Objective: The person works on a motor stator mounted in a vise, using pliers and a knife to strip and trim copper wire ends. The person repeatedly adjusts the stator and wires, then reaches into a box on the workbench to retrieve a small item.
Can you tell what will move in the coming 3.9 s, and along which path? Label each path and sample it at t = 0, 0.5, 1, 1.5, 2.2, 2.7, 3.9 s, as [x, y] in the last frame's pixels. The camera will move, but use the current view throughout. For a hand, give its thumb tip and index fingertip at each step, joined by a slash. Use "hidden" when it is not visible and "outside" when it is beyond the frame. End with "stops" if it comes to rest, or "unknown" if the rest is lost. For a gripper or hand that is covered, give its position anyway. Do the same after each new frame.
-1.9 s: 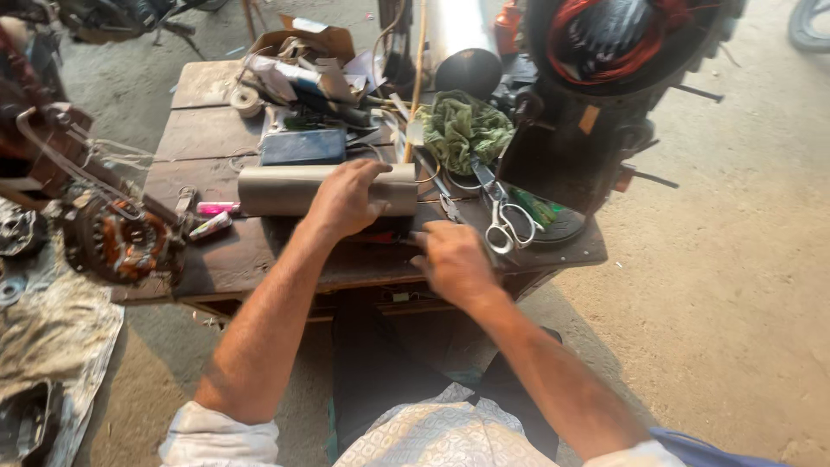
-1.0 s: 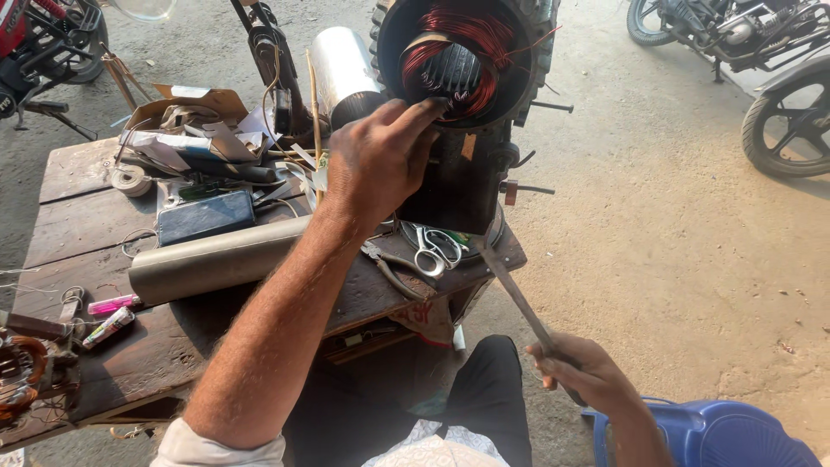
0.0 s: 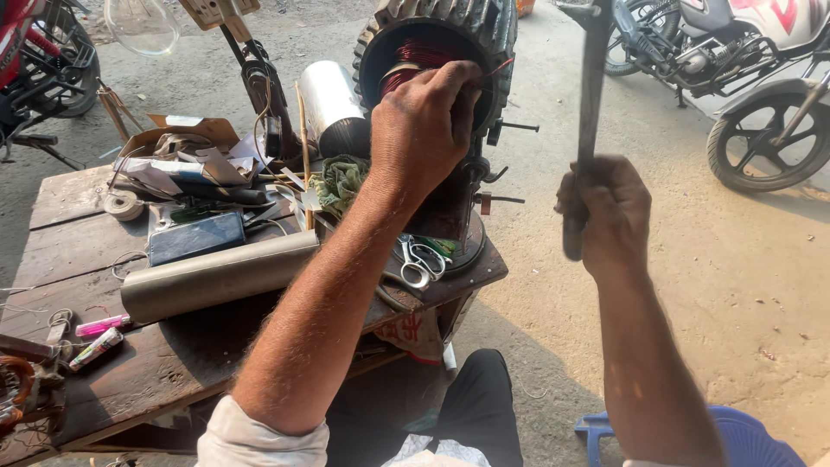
flat blade knife with black handle: [586, 130] [473, 75] [556, 113] [514, 86] [531, 69] [507, 91] [492, 92]
left hand: [477, 88]/[474, 69] [458, 95]/[470, 82] [461, 93]/[470, 82] [467, 103]/[479, 87] [463, 94]/[473, 82] [466, 98]/[475, 84] [468, 90]/[468, 81]
right hand: [585, 173]/[578, 166] [469, 100]/[504, 85] [525, 118]/[571, 92] [481, 113]/[510, 81] [499, 70]/[530, 79] [495, 113]/[535, 84] [511, 110]/[514, 92]

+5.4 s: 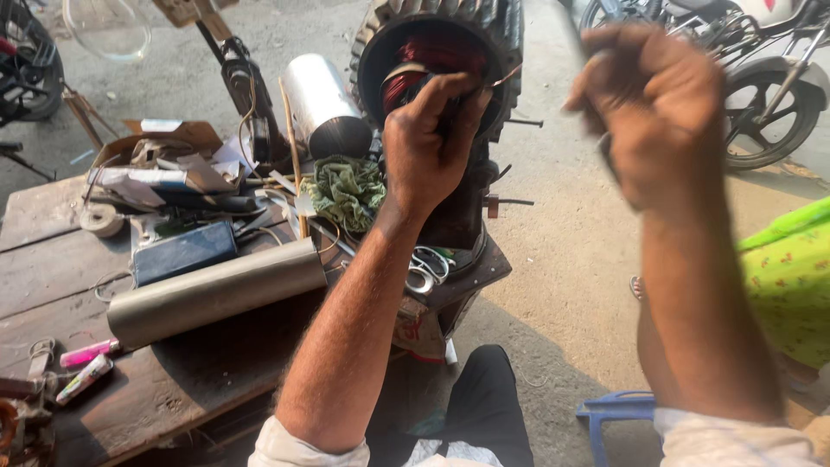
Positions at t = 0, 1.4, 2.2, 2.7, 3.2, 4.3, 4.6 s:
flat blade knife with black handle: [590, 84] [525, 163] [542, 87] [483, 91] [493, 90] [603, 94] [507, 86]
thin copper wire ends: [503, 78] [498, 114] hidden hidden hidden [500, 99] [501, 96]
left hand: [483, 95]/[478, 82] [468, 103]/[479, 83] [465, 100]/[467, 89] [468, 101]/[465, 87] [464, 97]/[464, 93] [477, 99]/[474, 83] [473, 98]/[477, 77]
right hand: [603, 53]/[599, 53] [508, 158]/[529, 93] [530, 106]/[520, 73] [468, 122]/[464, 82] [488, 108]/[485, 63] [614, 54]/[592, 58] [503, 106]/[510, 61]

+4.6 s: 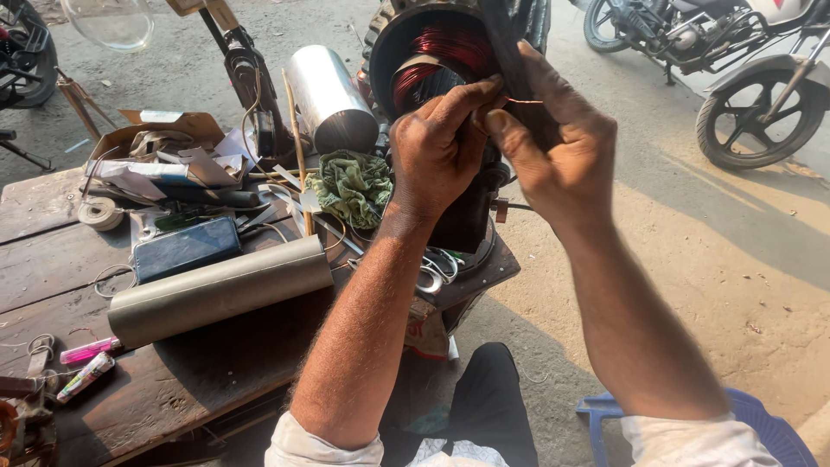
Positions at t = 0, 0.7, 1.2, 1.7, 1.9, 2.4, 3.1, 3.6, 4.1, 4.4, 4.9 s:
flat blade knife with black handle: [525, 91] [512, 109] [599, 264] [594, 272] [595, 266] [590, 92] [450, 123] [462, 104] [230, 37] [408, 57] [586, 90]
finned motor stator with copper windings: [454, 62] [453, 48] [462, 56] [474, 68] [460, 51] stops
thin copper wire ends: [519, 101] hidden hidden [466, 109] [465, 118] hidden hidden hidden [430, 112] [423, 107] [437, 103]
left hand: [489, 102]/[493, 81] [478, 103]/[484, 87] [466, 114]/[465, 98] [443, 127]/[465, 89] [470, 139]/[469, 99] [442, 111]/[451, 97] [444, 110]/[454, 100] [442, 110]/[452, 91] [452, 114]/[457, 101] [449, 112]/[449, 103] [455, 110]/[461, 99]
right hand: [521, 111]/[529, 65] [481, 118]/[475, 83] [571, 272]/[591, 238] [589, 270]/[587, 254] [591, 261]/[584, 250] [515, 151]/[508, 119] [462, 131]/[455, 100] [469, 117]/[454, 93] [409, 127]/[407, 90] [410, 94]/[414, 39] [565, 88]/[556, 89]

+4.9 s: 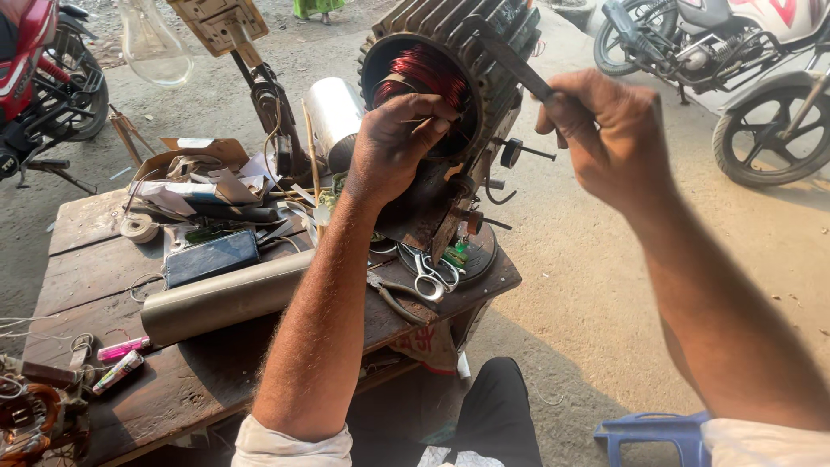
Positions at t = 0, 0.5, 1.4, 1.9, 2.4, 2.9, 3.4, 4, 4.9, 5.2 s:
flat blade knife with black handle: [558, 104] [551, 112] [544, 133] [524, 191] [485, 147] [520, 160] [481, 146] [486, 131] [594, 143] [578, 136]
thin copper wire ends: [431, 118] [440, 129] [457, 147] [454, 138] hidden hidden hidden hidden [503, 121] [486, 130]
left hand: [446, 123]/[452, 114] [446, 128]/[453, 120] [443, 127]/[451, 120] [446, 129]/[449, 123] [444, 139]/[446, 119] [446, 129]/[449, 113] [446, 121]/[450, 106] [469, 117]/[469, 103] [475, 120]/[474, 106] [472, 124]/[478, 111]
right hand: [538, 102]/[532, 104] [456, 142]/[480, 122] [457, 154]/[503, 132] [460, 177]/[496, 176] [439, 128]/[471, 133] [480, 159]/[487, 136] [447, 125]/[459, 106] [476, 130]/[482, 114] [582, 136]/[570, 132] [564, 113]/[558, 118]

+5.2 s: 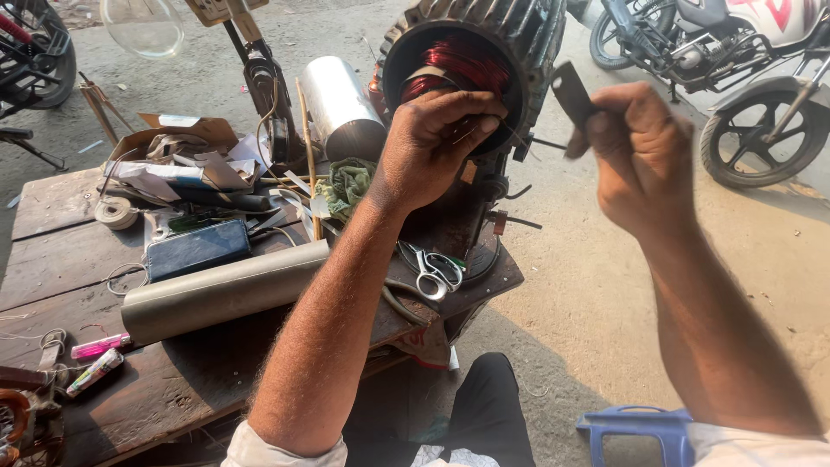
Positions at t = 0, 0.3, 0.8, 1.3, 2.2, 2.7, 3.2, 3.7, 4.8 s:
flat blade knife with black handle: [610, 143] [631, 119] [642, 99] [636, 182] [594, 169] [567, 149] [529, 143] [523, 136] [572, 187]
thin copper wire ends: [510, 130] [508, 135] [504, 144] [501, 153] [510, 117] [530, 118] [524, 109] [538, 101] [512, 142]
right hand: [597, 117]/[589, 121] [535, 133]/[563, 117] [495, 144]/[539, 123] [515, 213]/[563, 201] [540, 171]/[538, 136] [536, 132]/[540, 115] [527, 129]/[526, 122] [514, 122]/[516, 114] [541, 168]/[587, 115]

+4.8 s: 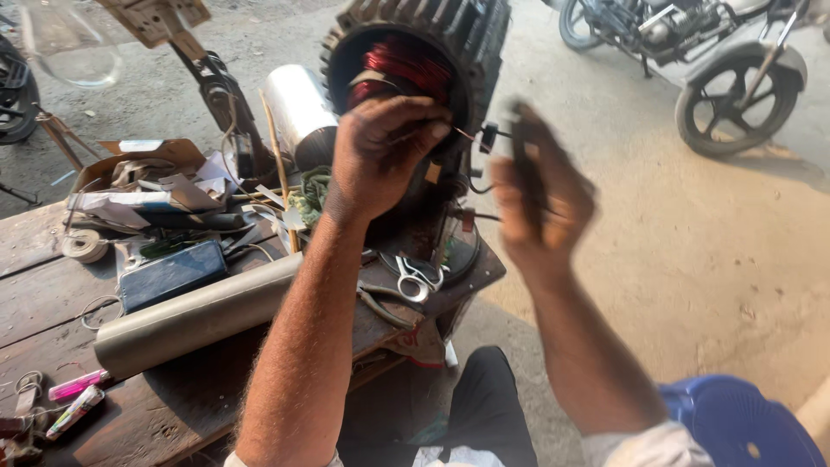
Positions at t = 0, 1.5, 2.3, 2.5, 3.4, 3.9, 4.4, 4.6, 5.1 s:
flat blade knife with black handle: [525, 175] [644, 84] [554, 62] outside [567, 140] [481, 136] [496, 138] [491, 148] [556, 302]
finned motor stator with copper windings: [412, 62] [412, 62] [439, 62] stops
thin copper wire ends: [464, 135] [462, 130] [450, 116] [447, 113] [482, 106] [477, 118] [466, 127] [470, 128] [483, 130]
left hand: [446, 125]/[445, 116] [447, 129]/[445, 116] [444, 123]/[446, 117] [443, 116]/[447, 113] [457, 121]/[453, 114] [450, 125]/[448, 110] [442, 123]/[446, 111] [443, 125]/[444, 112] [457, 161]/[432, 163]
right hand: [492, 159]/[531, 102] [526, 156]/[528, 123] [506, 106]/[499, 76] [543, 57]/[543, 24] [574, 131]/[569, 108] [455, 120]/[475, 82] [475, 124]/[496, 82] [459, 132]/[480, 87] [524, 283]/[541, 249]

